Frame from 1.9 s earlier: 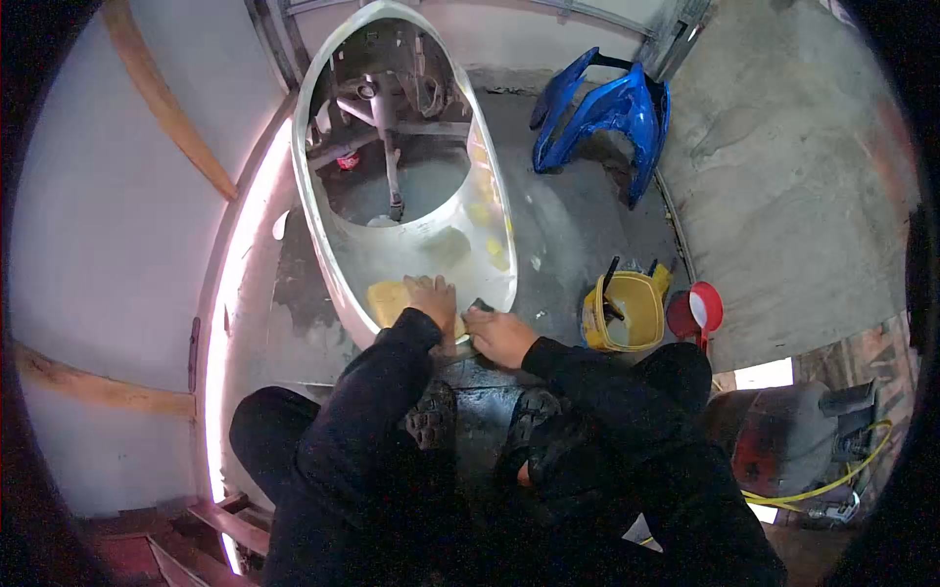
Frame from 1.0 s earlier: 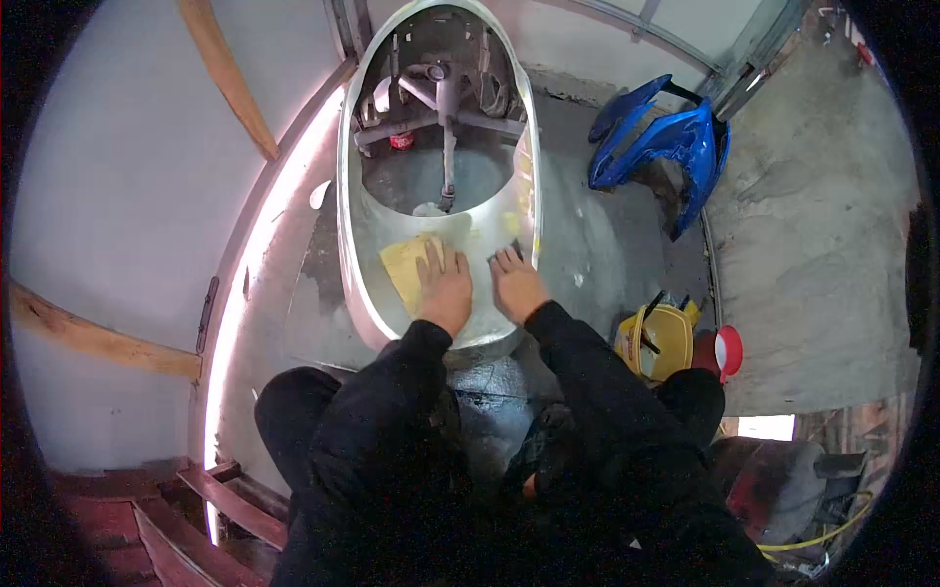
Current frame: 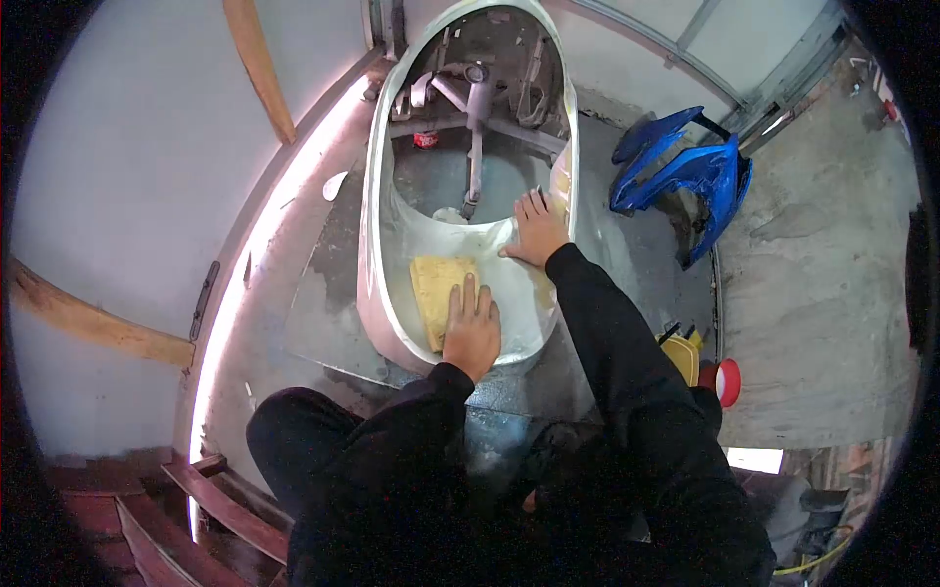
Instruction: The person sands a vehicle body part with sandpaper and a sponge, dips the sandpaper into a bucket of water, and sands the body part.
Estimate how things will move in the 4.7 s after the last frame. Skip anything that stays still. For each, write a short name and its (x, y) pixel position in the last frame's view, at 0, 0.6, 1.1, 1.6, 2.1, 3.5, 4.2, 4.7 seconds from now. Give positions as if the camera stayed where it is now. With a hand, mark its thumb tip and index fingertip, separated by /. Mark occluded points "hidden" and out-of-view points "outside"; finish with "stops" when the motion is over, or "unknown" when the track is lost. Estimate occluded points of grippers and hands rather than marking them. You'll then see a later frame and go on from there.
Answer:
white scooter body panel: (467, 232) (499, 264) (511, 289) (515, 283) (520, 292) (528, 297) (533, 298) (528, 289)
yellow sponge: (441, 296) (446, 328) (448, 288) (445, 289) (448, 295) (449, 292) (449, 290) (458, 280)
dark sandpaper piece: (535, 198) hidden hidden hidden (534, 365) (527, 365) (518, 360) (512, 364)
left hand: (494, 320)/(487, 302) (477, 369)/(489, 347) (469, 338)/(476, 323) (462, 342)/(474, 328) (468, 353)/(483, 337) (470, 341)/(478, 331) (468, 341)/(476, 334) (483, 332)/(490, 311)
right hand: (503, 246)/(520, 202) (532, 293)/(554, 265) (536, 315)/(562, 301) (558, 300)/(565, 299) (532, 387)/(531, 372) (524, 391)/(520, 373) (513, 381)/(509, 360) (501, 404)/(505, 364)

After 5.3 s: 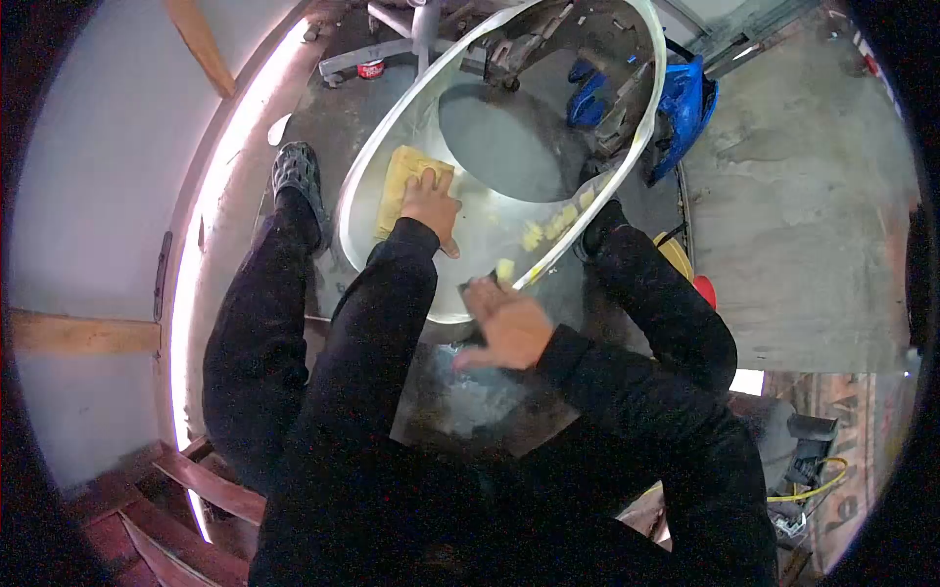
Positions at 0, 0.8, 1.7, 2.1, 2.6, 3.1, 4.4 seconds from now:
dark sandpaper piece: (479, 289) (509, 269) (503, 267) (504, 266) (508, 266) (507, 270) (524, 249)
left hand: (449, 255)/(452, 212) (452, 257)/(457, 209) (449, 257)/(456, 210) (448, 258)/(455, 211) (449, 258)/(458, 209) (449, 257)/(459, 207) (549, 295)/(528, 244)
right hand: (461, 348)/(484, 275) (490, 338)/(507, 262) (467, 335)/(497, 257) (471, 333)/(500, 260) (492, 344)/(510, 257) (511, 351)/(503, 266) (595, 226)/(577, 197)

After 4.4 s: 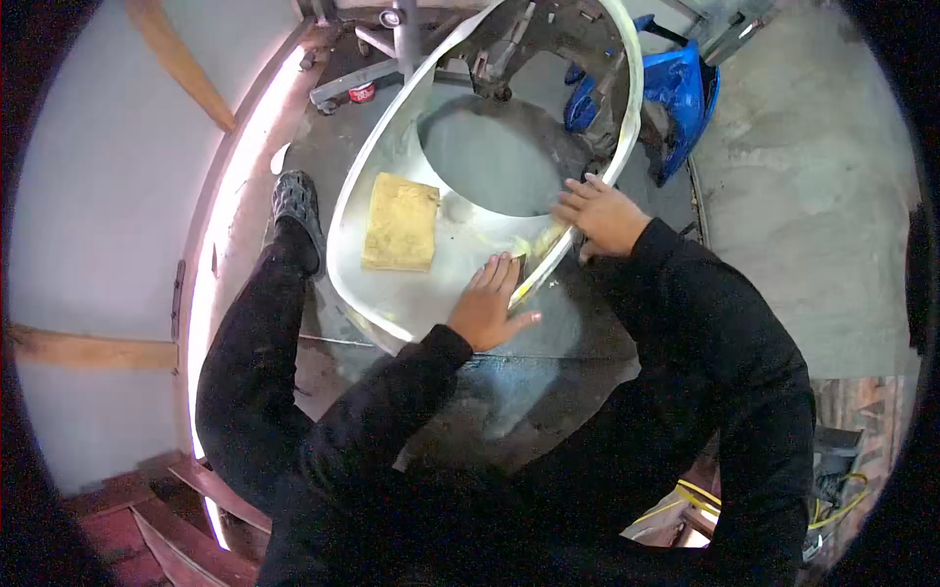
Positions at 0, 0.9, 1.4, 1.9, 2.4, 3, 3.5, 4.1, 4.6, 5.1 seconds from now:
dark sandpaper piece: (507, 266) (491, 304) (474, 315) (506, 269) (501, 284) (500, 284) (505, 267) (484, 314) (485, 306) (499, 277)
left hand: (534, 313)/(511, 260) (509, 361)/(491, 294) (483, 374)/(478, 312) (524, 318)/(505, 259) (519, 339)/(495, 274) (514, 339)/(500, 270) (524, 326)/(503, 261) (492, 380)/(487, 301) (491, 379)/(485, 297) (511, 343)/(500, 268)
right hand: (581, 237)/(558, 207) (573, 216)/(571, 209) (573, 218)/(566, 208) (571, 214)/(569, 209) (573, 222)/(565, 207) (574, 213)/(568, 205) stops

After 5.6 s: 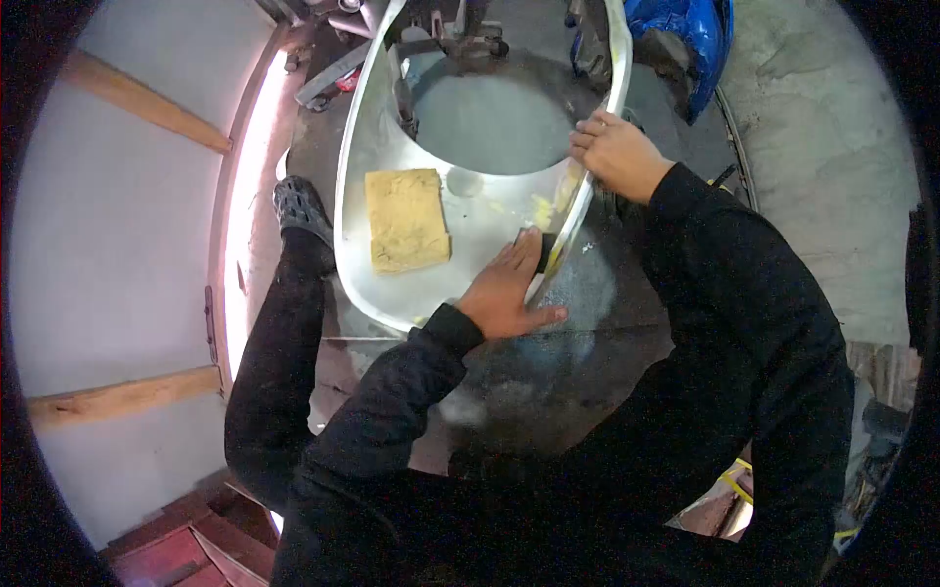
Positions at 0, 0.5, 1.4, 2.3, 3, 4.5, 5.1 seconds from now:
dark sandpaper piece: (538, 249) (525, 248) hidden (506, 260) (534, 263) (530, 267) (522, 248)

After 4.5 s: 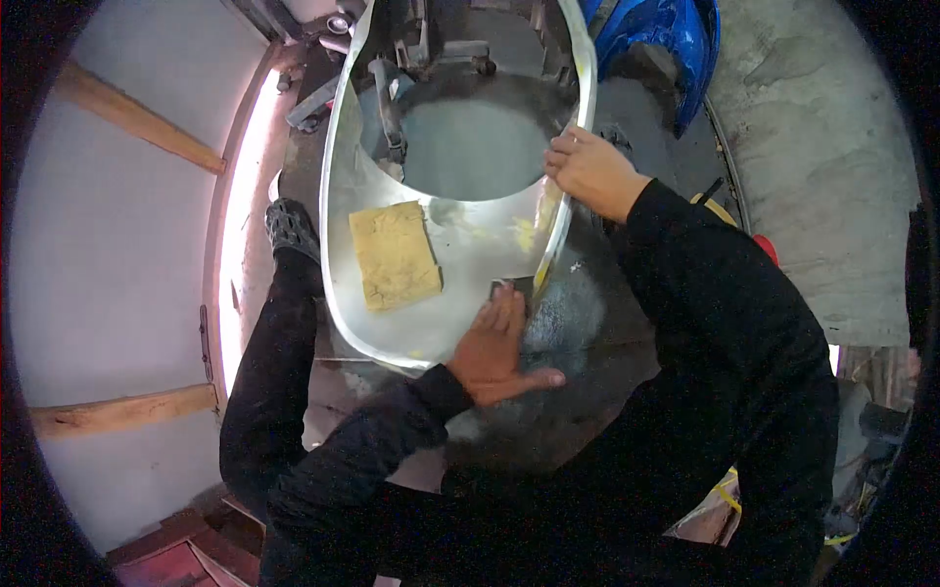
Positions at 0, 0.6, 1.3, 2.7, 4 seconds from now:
dark sandpaper piece: (513, 292) (504, 274) (516, 268) (488, 251) (525, 241)
left hand: (539, 362)/(500, 281) (543, 348)/(512, 268) (547, 327)/(510, 261) (536, 321)/(485, 247) (554, 315)/(524, 236)

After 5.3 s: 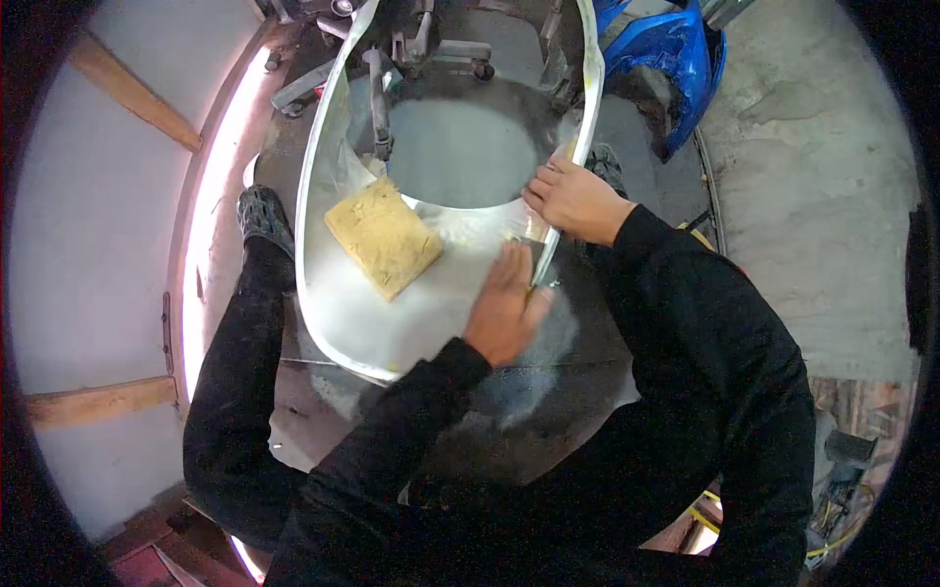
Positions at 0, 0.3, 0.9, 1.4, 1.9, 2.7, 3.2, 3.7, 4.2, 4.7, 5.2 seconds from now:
white scooter body panel: (445, 213) (445, 213) (445, 214) (446, 214) (446, 215) (447, 213) (445, 214) (446, 216) (449, 229) (491, 227) (491, 227)
dark sandpaper piece: (523, 254) (532, 252) (501, 241) (514, 241) (504, 222) (500, 261) (508, 270) (499, 254) (514, 289) (582, 200) (748, 249)
left hand: (548, 291)/(521, 248) (573, 297)/(522, 237) (552, 290)/(515, 236) (558, 292)/(518, 239) (551, 279)/(517, 214) (532, 343)/(515, 264) (532, 336)/(514, 263) (539, 317)/(514, 257) (539, 324)/(527, 271) (575, 213)/(569, 195) (745, 239)/(739, 233)
right hand: (550, 211)/(534, 193) (549, 211)/(532, 193) (545, 213)/(537, 197) (544, 211)/(538, 197) (545, 210)/(536, 197) (550, 211)/(542, 198) (550, 210)/(539, 196) (552, 206)/(544, 193) (564, 215)/(554, 195) (589, 213)/(576, 169) (750, 250)/(749, 235)

